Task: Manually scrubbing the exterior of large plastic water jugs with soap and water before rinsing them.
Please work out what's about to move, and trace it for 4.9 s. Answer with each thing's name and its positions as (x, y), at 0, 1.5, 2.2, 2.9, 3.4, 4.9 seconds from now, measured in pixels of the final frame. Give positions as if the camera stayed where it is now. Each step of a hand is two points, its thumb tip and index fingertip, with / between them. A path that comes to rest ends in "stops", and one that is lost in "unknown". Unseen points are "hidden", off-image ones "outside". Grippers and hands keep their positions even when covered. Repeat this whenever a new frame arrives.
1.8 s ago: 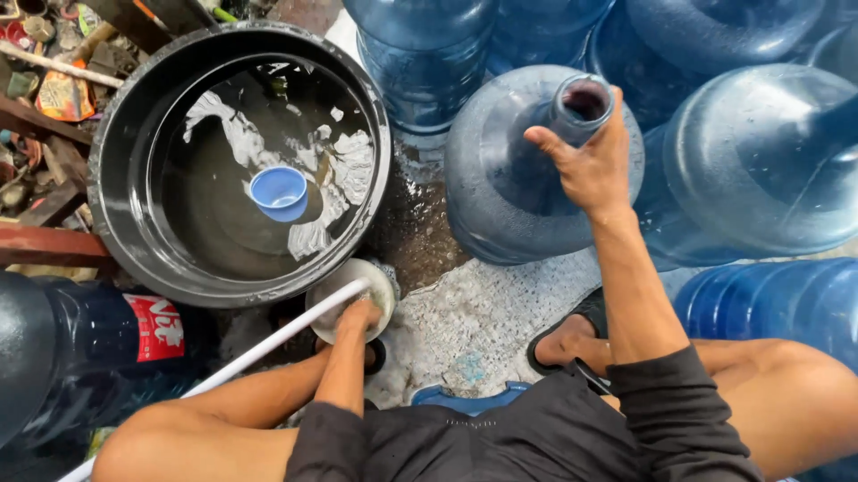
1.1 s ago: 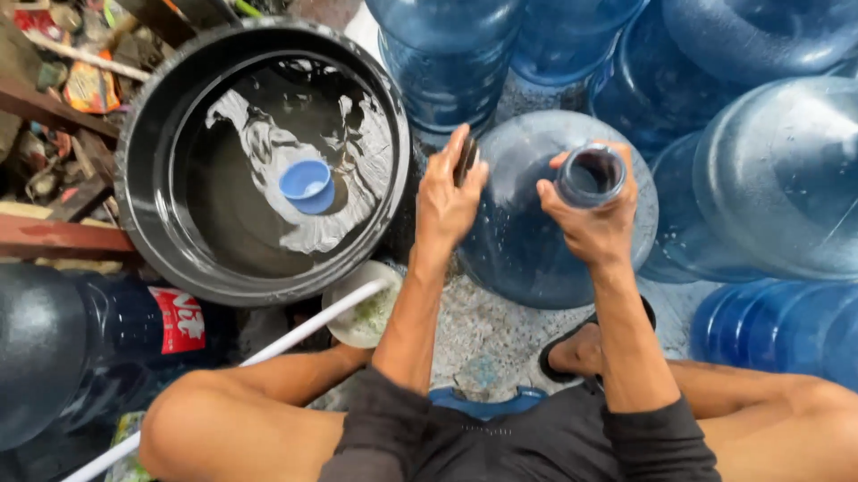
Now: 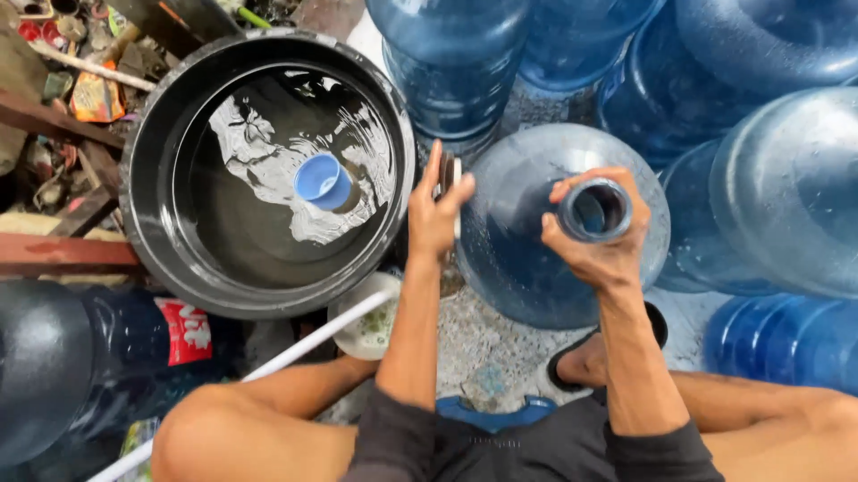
large blue plastic water jug: (558, 225) (545, 264) (565, 263) (555, 302) (562, 278) (563, 252)
small hand scrub brush: (449, 187) (459, 248) (466, 291) (469, 261) (489, 284) (579, 370)
left hand: (476, 181)/(439, 142) (485, 264)/(467, 226) (494, 296)/(459, 244) (501, 286)/(479, 212) (535, 308)/(481, 235) (607, 387)/(583, 358)
right hand: (537, 211)/(569, 187) (528, 296)/(554, 263) (589, 275)/(646, 246) (612, 407)/(628, 377) (663, 267)/(707, 264) (679, 213)/(682, 181)

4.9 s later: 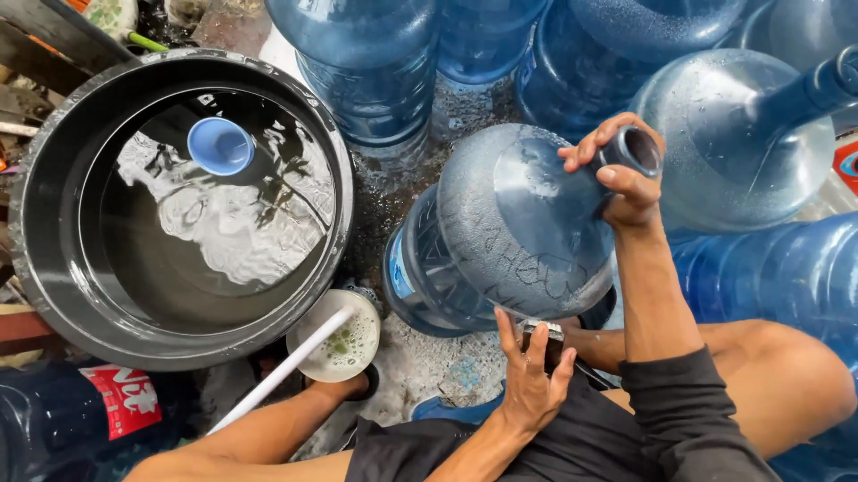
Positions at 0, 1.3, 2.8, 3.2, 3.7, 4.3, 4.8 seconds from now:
large blue plastic water jug: (507, 230) (497, 288) (503, 267) (498, 239) (497, 240) (494, 232) (492, 210)
small hand scrub brush: (543, 340) (437, 374) (406, 316) (437, 266) (447, 190) (381, 286) (350, 331)
left hand: (571, 350)/(544, 327) (457, 383)/(406, 350) (415, 320)/(361, 272) (439, 263)/(395, 219) (456, 206)/(439, 142) (484, 206)/(474, 156) (354, 342)/(353, 324)
right hand: (602, 174)/(599, 144) (584, 307)/(570, 276) (557, 270)/(553, 235) (570, 205)/(584, 183) (555, 210)/(577, 191) (546, 185)/(579, 181) (587, 163)/(616, 163)

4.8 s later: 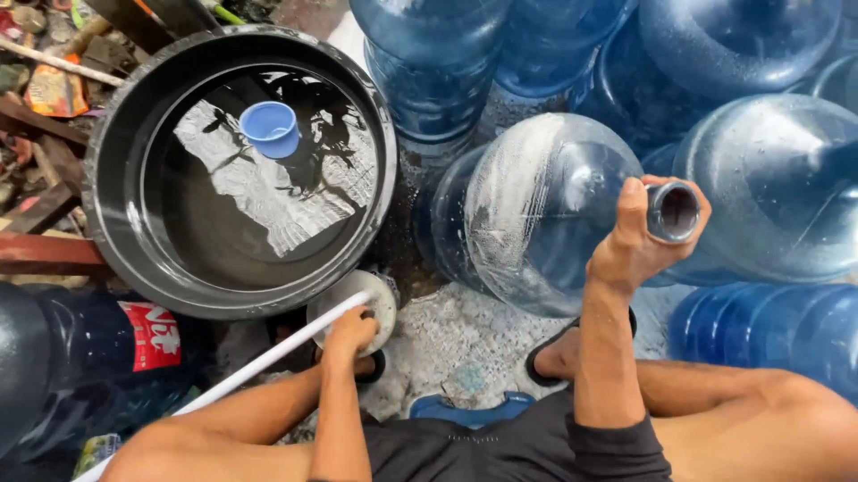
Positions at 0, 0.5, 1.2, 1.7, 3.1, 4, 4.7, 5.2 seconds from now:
large blue plastic water jug: (534, 214) (528, 210) (522, 226) (518, 238) (518, 243) (518, 261) (515, 210) (517, 240)
small hand scrub brush: (367, 315) (400, 299) (471, 163) hidden (479, 272) (463, 214) (503, 286) (488, 257)
left hand: (370, 326)/(371, 309) (409, 311)/(407, 278) (486, 183)/(474, 116) (516, 168)/(516, 116) (496, 280)/(474, 217) (472, 214)/(447, 157) (526, 293)/(498, 254) (499, 278)/(469, 225)
right hand: (637, 182)/(667, 186) (627, 160)/(657, 167) (620, 193)/(635, 189) (577, 194)/(614, 187) (620, 214)/(633, 193) (615, 208)/(661, 199) (660, 195)/(669, 184) (653, 241)/(663, 215)

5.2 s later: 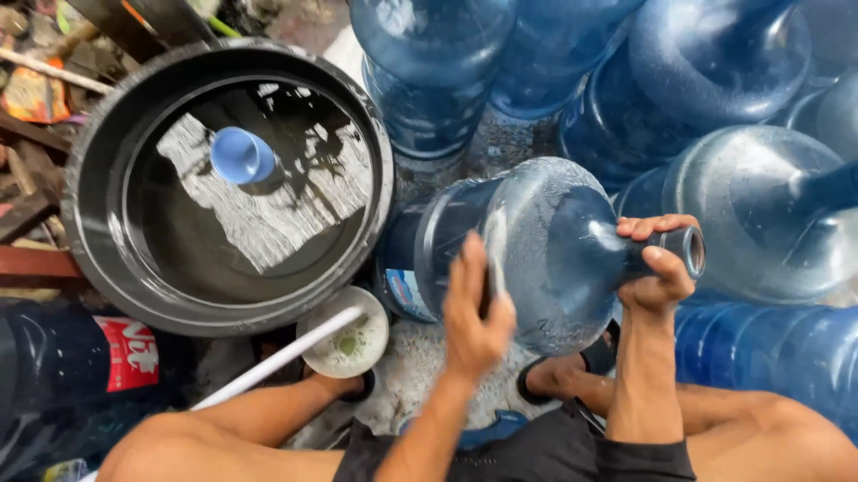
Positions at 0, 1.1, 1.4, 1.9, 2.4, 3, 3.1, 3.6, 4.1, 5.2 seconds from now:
large blue plastic water jug: (516, 254) (534, 272) (539, 265) (525, 232) (522, 239) (529, 216) (526, 208) (527, 217) (537, 232) (550, 248)
small hand scrub brush: (491, 272) (520, 161) (520, 299) (525, 306) hidden hidden hidden (481, 305) (479, 250) (483, 313)
left hand: (502, 292)/(473, 240) (529, 181)/(537, 131) (531, 313)/(526, 254) (550, 314)/(558, 276) (515, 240)/(518, 201) (485, 220)/(475, 175) (516, 310)/(522, 276) (505, 307)/(493, 276) (498, 251)/(480, 206) (505, 311)/(469, 269)
right hand: (651, 257)/(659, 231) (616, 284)/(632, 263) (651, 274)/(660, 249) (635, 225)/(656, 217) (582, 225)/(610, 228) (517, 220)/(557, 211) (540, 196)/(580, 190) (556, 208)/(592, 208) (558, 250)/(587, 243) (608, 281)/(631, 240)

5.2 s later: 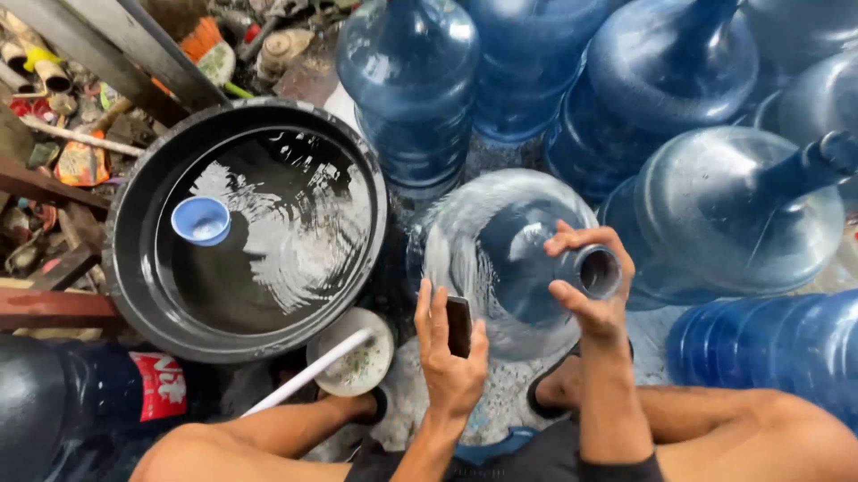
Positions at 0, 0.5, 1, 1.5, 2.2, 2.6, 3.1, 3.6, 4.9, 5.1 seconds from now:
large blue plastic water jug: (503, 261) (474, 292) (489, 288) (516, 303) (512, 310) (514, 309) (512, 269) (528, 280) (525, 309) (524, 304)
small hand scrub brush: (459, 327) (475, 213) (487, 264) (501, 331) (493, 217) (460, 244) (476, 329) (415, 324) (450, 337) (452, 243)
left hand: (480, 323)/(442, 287) (484, 230)/(480, 178) (517, 297)/(510, 253) (522, 336)/(496, 283) (499, 225)/(505, 200) (468, 258)/(467, 214) (495, 325)/(458, 302) (423, 331)/(406, 298) (470, 342)/(452, 309) (463, 254)/(454, 216)
right hand: (553, 285)/(572, 247) (507, 312)/(534, 295) (557, 301)/(573, 281) (651, 292)/(659, 271) (653, 297)/(663, 275) (653, 297)/(659, 273) (647, 244)/(657, 251) (685, 272)/(687, 281) (684, 310)/(687, 304) (673, 336)/(681, 311)

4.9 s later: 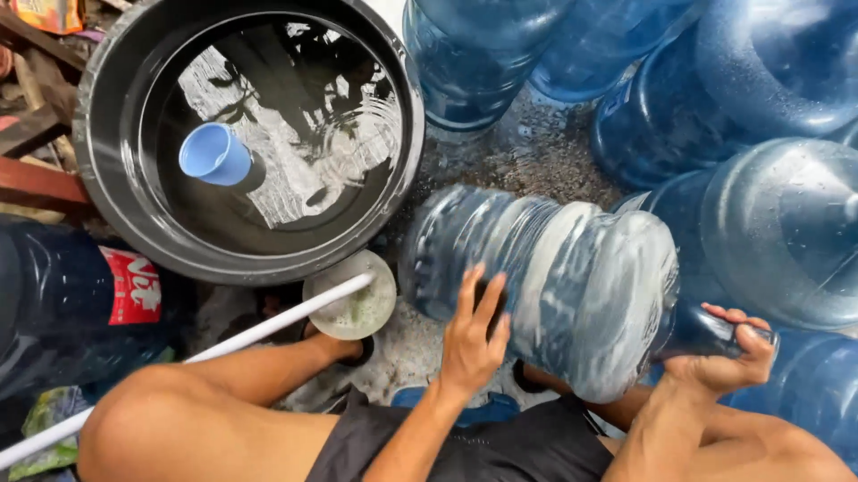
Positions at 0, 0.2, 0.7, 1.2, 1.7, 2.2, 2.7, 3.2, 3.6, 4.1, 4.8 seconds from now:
large blue plastic water jug: (560, 288) (564, 284) (560, 322) (562, 335) (565, 303) (565, 258) (559, 274) (556, 257) (549, 253) (566, 248) (568, 199)
small hand scrub brush: (488, 305) (505, 201) (483, 280) (489, 276) (468, 289) (482, 301) (491, 233) (499, 171) (465, 300) (491, 197) (476, 239)
left hand: (506, 315)/(500, 276) (515, 216)/(515, 170) (495, 289)/(484, 244) (499, 294)/(496, 244) (480, 304)/(470, 255) (496, 300)/(473, 265) (506, 197)/(513, 175) (498, 177)/(496, 151) (476, 312)/(449, 282) (491, 209)/(484, 176) (491, 238)/(470, 205)
right hand: (746, 333)/(747, 326) (728, 357)/(743, 333) (730, 352)/(750, 340) (730, 383)/(757, 361) (720, 321)/(759, 301) (731, 236)/(755, 240) (711, 258)/(743, 253) (699, 229)/(736, 231) (678, 263)/(703, 237) (740, 194)/(737, 210) (706, 169)/(706, 173)

